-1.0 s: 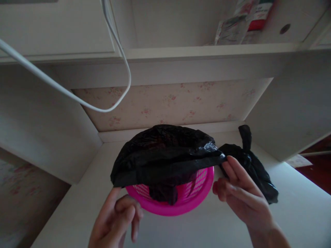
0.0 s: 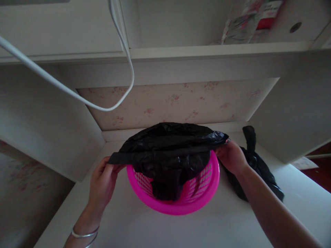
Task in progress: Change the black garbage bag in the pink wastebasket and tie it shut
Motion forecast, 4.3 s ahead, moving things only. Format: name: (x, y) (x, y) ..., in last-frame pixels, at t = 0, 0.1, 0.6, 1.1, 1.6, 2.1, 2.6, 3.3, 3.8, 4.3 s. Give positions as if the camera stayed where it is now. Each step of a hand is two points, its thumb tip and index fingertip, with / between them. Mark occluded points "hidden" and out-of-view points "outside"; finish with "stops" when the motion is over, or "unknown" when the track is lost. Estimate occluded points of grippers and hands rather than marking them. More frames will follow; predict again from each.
empty black garbage bag: (168, 155) (168, 155) (170, 148) (170, 147) (169, 145) (155, 141) (129, 172) (106, 198) (115, 196) (123, 199)
left hand: (117, 159)/(117, 159) (116, 153)/(115, 155) (124, 133)/(124, 131) (120, 132)/(122, 130) (116, 124)/(121, 123) (152, 132)/(147, 121) unknown
right hand: (219, 138)/(216, 140) (219, 134)/(216, 134) (212, 118)/(211, 118) (216, 108)/(216, 109) (208, 109)/(210, 107) (147, 119)/(146, 118) (195, 212)/(189, 196) (200, 174)/(196, 167) (205, 194)/(201, 191) (194, 193)/(191, 183)

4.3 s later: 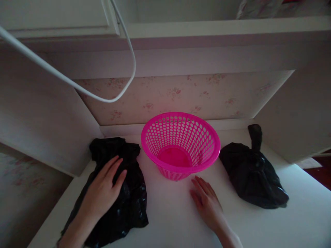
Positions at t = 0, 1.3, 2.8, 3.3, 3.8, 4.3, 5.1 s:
empty black garbage bag: (120, 196) (86, 205) stops
black garbage bag with trash: (253, 174) (253, 174) hidden (309, 136) (245, 154) (193, 169) (186, 184)
left hand: (124, 170)/(122, 158) (153, 200)/(151, 185) (157, 160)/(157, 152) (152, 171)/(156, 166) (150, 198)/(156, 190) (146, 190)/(157, 185) (169, 166)/(176, 162)

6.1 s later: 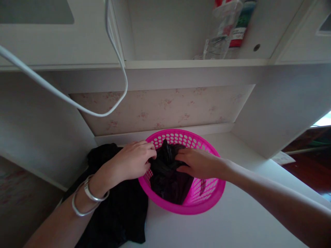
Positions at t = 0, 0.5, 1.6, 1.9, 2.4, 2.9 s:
black garbage bag with trash: (170, 176) (174, 173) (171, 157) (174, 161) (183, 160) (185, 180)
left hand: (148, 163)/(155, 164) (157, 156)/(160, 158) (114, 138)/(108, 133) (155, 142)/(158, 130) (133, 187)/(147, 180) (148, 208)/(154, 218)
right hand: (180, 170)/(178, 165) (187, 153)/(192, 158) (237, 129)/(242, 127) (196, 139)/(193, 122) (233, 161)/(226, 160) (229, 187)/(226, 193)

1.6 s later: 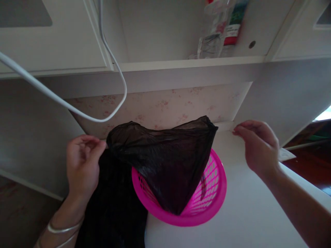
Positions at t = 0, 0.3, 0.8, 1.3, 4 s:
black garbage bag with trash: (168, 162) (171, 166) (180, 165) (184, 185) (184, 177)
left hand: (107, 144)/(99, 140) (150, 147)/(153, 134) (127, 197)/(142, 190) (145, 218)/(151, 228) (148, 179)/(149, 178)
right hand: (235, 129)/(241, 127) (193, 141)/(189, 123) (233, 163)/(225, 163) (230, 190)/(227, 197) unknown

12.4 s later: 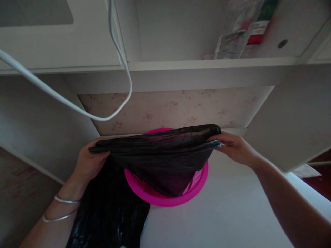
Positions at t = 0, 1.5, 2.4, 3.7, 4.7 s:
black garbage bag with trash: (164, 158) (159, 159) (149, 151) (234, 194) (177, 239)
pink plastic wastebasket: (167, 185) (167, 185) (167, 185) (152, 153) (161, 145)
left hand: (113, 151)/(107, 142) (164, 130)/(160, 122) (154, 107)/(151, 97) (149, 163)/(149, 150) (139, 213)/(131, 190)
right hand: (210, 147)/(207, 141) (184, 174)/(181, 162) (155, 135)/(155, 136) (253, 127)/(254, 114) (176, 205)/(176, 205)

